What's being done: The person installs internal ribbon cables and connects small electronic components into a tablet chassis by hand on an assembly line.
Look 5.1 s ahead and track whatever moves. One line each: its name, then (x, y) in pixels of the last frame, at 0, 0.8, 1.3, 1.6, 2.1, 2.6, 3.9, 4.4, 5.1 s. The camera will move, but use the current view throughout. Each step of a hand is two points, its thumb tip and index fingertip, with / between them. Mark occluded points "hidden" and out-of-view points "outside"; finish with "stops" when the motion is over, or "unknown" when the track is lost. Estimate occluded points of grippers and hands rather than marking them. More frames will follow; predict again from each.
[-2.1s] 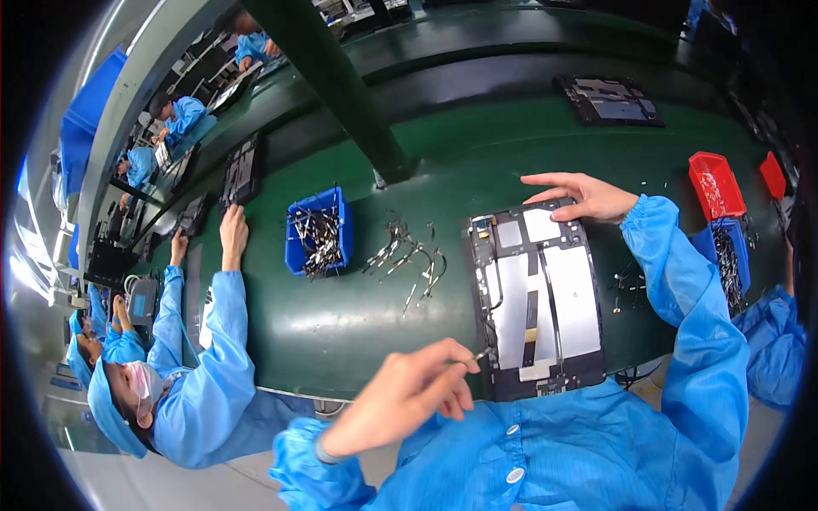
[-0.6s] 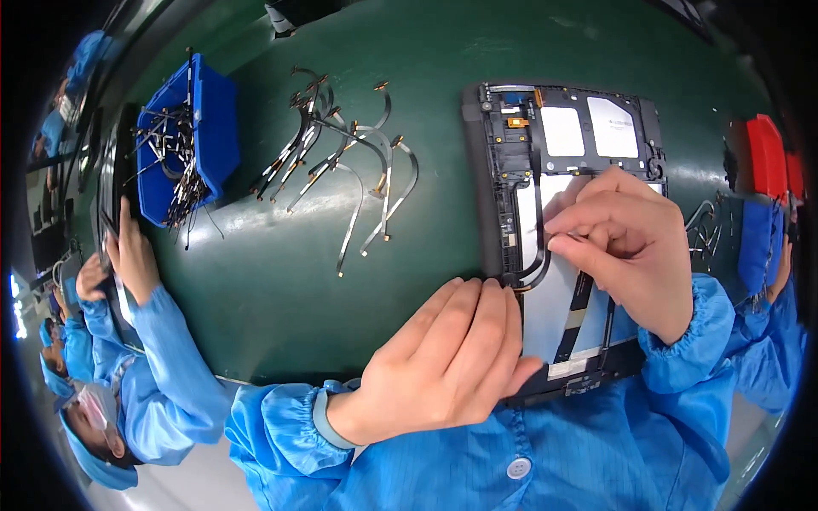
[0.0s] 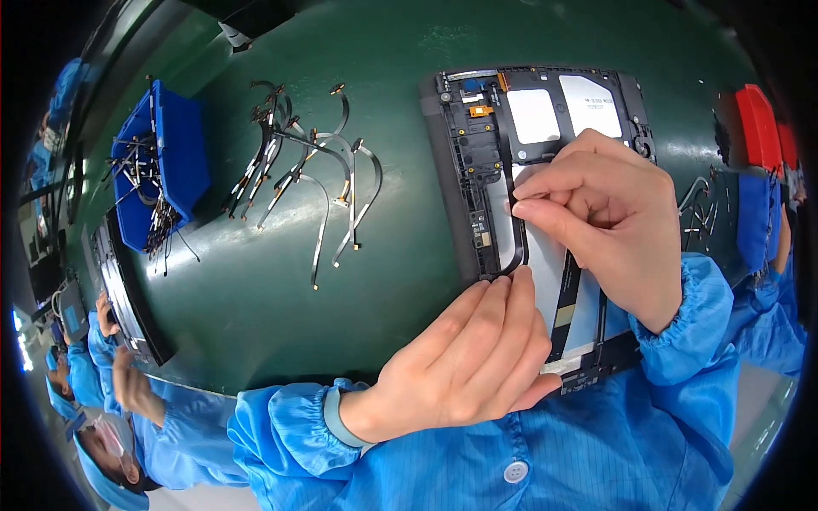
open black tablet chassis: (543, 230) (543, 230) (543, 230) (543, 230) (543, 230) (543, 230) outside hidden hidden
open black tablet chassis: hidden hidden hidden hidden hidden hidden outside (477, 8) (513, 126)
curved black ribbon cable: (524, 236) (516, 234) (516, 219) (521, 221) (521, 217) (513, 216) hidden hidden hidden
left hand: (560, 364)/(515, 312) (541, 353)/(515, 300) (554, 343)/(517, 289) (561, 354)/(523, 300) (565, 353)/(518, 300) (546, 341)/(519, 283) outside (422, 29)/(418, 17) (576, 399)/(601, 371)
right hand: (532, 207)/(525, 192) (561, 220)/(534, 178) (531, 187)/(533, 163) (538, 183)/(542, 174) (529, 179)/(537, 164) (553, 229)/(520, 182) unknown

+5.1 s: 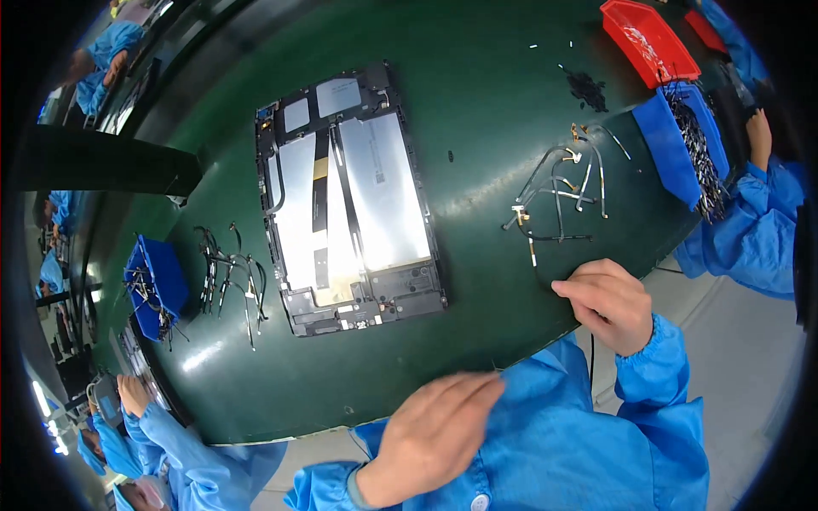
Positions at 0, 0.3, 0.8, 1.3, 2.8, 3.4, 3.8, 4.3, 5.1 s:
curved black ribbon cable: hidden (543, 287) (518, 309) (492, 286) (497, 274) (497, 284) (506, 290) (524, 301) (526, 277)
left hand: (470, 408)/(490, 379) (519, 327)/(532, 293) (527, 351)/(533, 313) (517, 334)/(509, 298) (523, 314)/(507, 285) (521, 318)/(501, 291) (491, 330)/(494, 293) (482, 339)/(488, 289) (508, 329)/(534, 269)
right hand: (573, 300)/(555, 278) (557, 272)/(536, 250) (552, 214)/(536, 182) (464, 167)/(460, 151) (513, 251)/(501, 229) (524, 268)/(495, 242) (526, 243)/(525, 230) (572, 261)/(551, 243) (538, 292)/(541, 257)

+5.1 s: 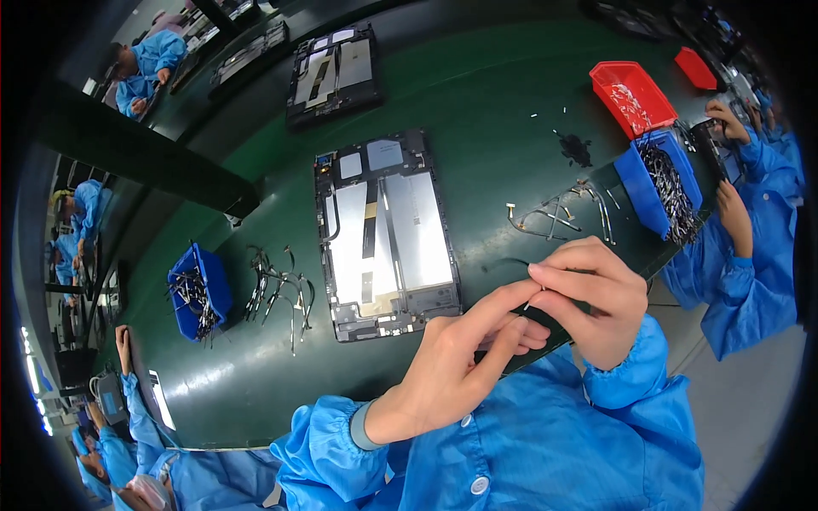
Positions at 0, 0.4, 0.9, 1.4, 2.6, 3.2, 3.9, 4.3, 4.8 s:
curved black ribbon cable: (528, 284) (521, 306) (350, 296) (390, 292) (357, 240) (361, 236) (358, 235) (352, 236) (348, 237)
left hand: (516, 323)/(534, 279) (517, 322)/(528, 303) (344, 307)/(360, 301) (389, 334)/(404, 331) (341, 294)/(337, 272) (366, 292)/(366, 273) (364, 287)/(364, 274) (364, 292)/(362, 275) (357, 293)/(354, 275)
right hand: (537, 296)/(537, 265) (521, 315)/(516, 294) (639, 82)/(641, 77) (521, 165)/(490, 147) (357, 241)/(356, 228) (363, 222)/(356, 214) (370, 218)/(362, 215) (351, 221)/(343, 218) (364, 236)/(339, 216)

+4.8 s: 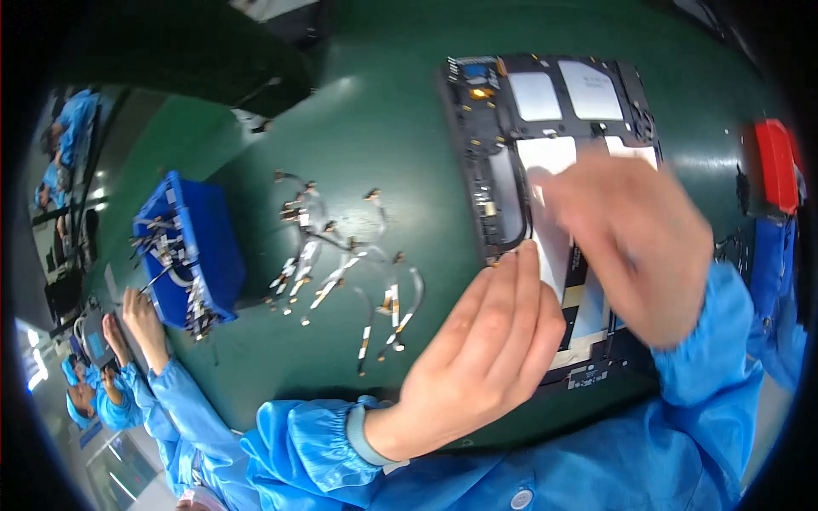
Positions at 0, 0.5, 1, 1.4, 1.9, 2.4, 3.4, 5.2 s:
open black tablet chassis: (556, 220) (536, 66) outside stops
open black tablet chassis: hidden outside outside outside outside outside outside (614, 275)
curved black ribbon cable: hidden hidden (385, 160) (663, 258) (693, 293) (639, 260) (624, 2) (610, 275)
left hand: (525, 309)/(531, 283) (367, 200)/(361, 188) (325, 123)/(328, 104) (656, 335)/(666, 254) (678, 392)/(699, 354) (617, 340)/(619, 326) (662, 34)/(662, 44) (553, 362)/(572, 326)
right hand: (574, 228)/(557, 185) (539, 202)/(544, 89) (569, 118)/(516, 26) (659, 345)/(695, 307) (721, 374)/(744, 372) (771, 288)/(779, 284) (667, 5)/outside (623, 289)/(613, 257)

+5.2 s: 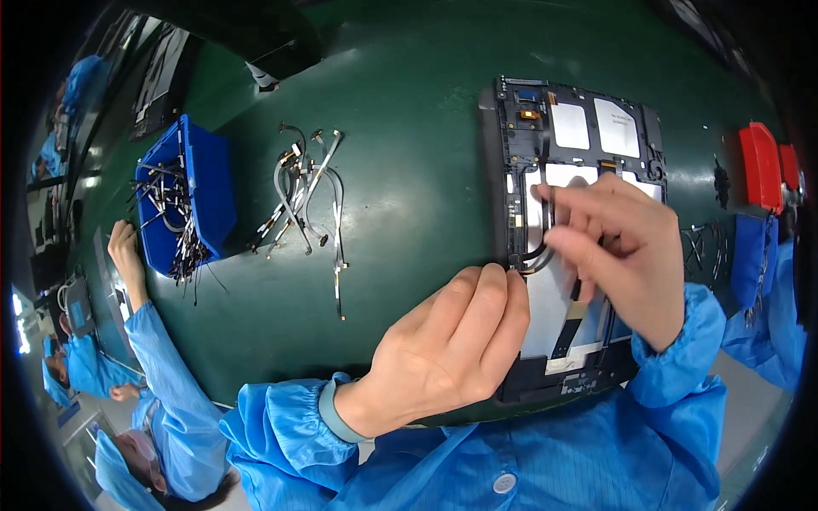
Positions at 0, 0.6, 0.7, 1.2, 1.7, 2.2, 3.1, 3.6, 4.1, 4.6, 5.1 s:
open black tablet chassis: (575, 240) (575, 240) (575, 240) (575, 240) (559, 240) (477, 76) hidden hidden hidden hidden hidden
curved black ribbon cable: (551, 233) (546, 227) (544, 225) (548, 227) (530, 224) hidden hidden hidden hidden hidden hidden
curved black ribbon cable: hidden hidden hidden hidden hidden hidden (466, 261) (610, 269) (635, 300) (627, 354) (664, 334)
left hand: (487, 315)/(503, 275) (531, 313)/(540, 284) (534, 315)/(539, 283) (560, 325)/(546, 279) (512, 373)/(512, 293) (326, 152)/(319, 138) (450, 312)/(461, 273) (518, 339)/(550, 322) (585, 383)/(594, 344) (611, 392)/(628, 362) (617, 387)/(646, 343)
right hand: (559, 240)/(546, 207) (559, 216)/(550, 199) (557, 210)/(550, 193) (556, 207)/(555, 156) (606, 329)/(660, 244) (526, 209)/(517, 90) (511, 329)/(498, 308) (572, 325)/(583, 282) (602, 362)/(633, 349) (623, 390)/(651, 386) (652, 364)/(685, 367)

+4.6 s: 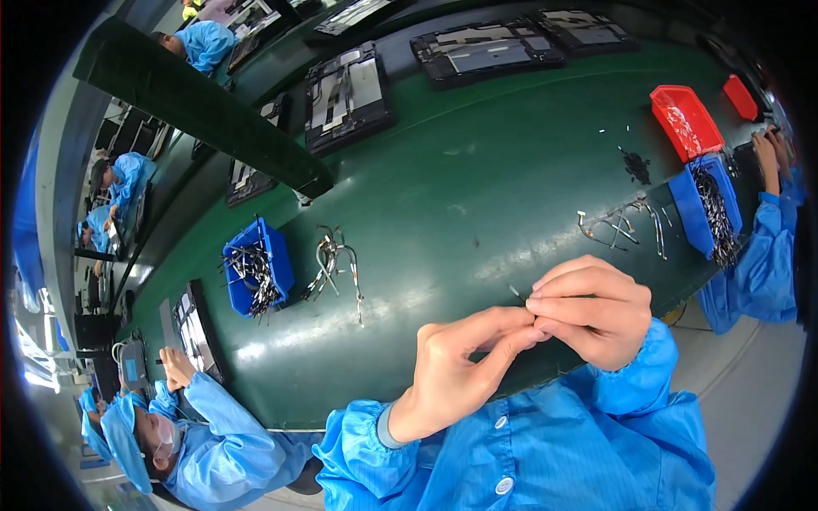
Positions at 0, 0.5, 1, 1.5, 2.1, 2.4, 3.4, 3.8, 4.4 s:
open black tablet chassis: (486, 51) (486, 51) (486, 51) (455, 49) (471, 41) (508, 237) (501, 245) stops
curved black ribbon cable: (518, 294) (544, 275) (421, 76) (390, 81) (437, 83) (504, 332) (463, 252) (462, 251) (470, 241)
left hand: (528, 328)/(531, 304) (534, 326)/(543, 290) (423, 94)/(430, 93) (403, 94)/(405, 95) (460, 108)/(467, 109) (501, 386)/(510, 378) (419, 292)/(431, 254) (420, 294)/(429, 266) (434, 293)/(444, 270)
right hand: (533, 322)/(532, 302) (553, 301)/(557, 283) (693, 129)/(694, 120) (501, 44)/(516, 44) (511, 35)/(503, 10) (507, 161)/(461, 126) (471, 244)/(461, 236) (473, 250)/(460, 237) (477, 231)/(466, 216)

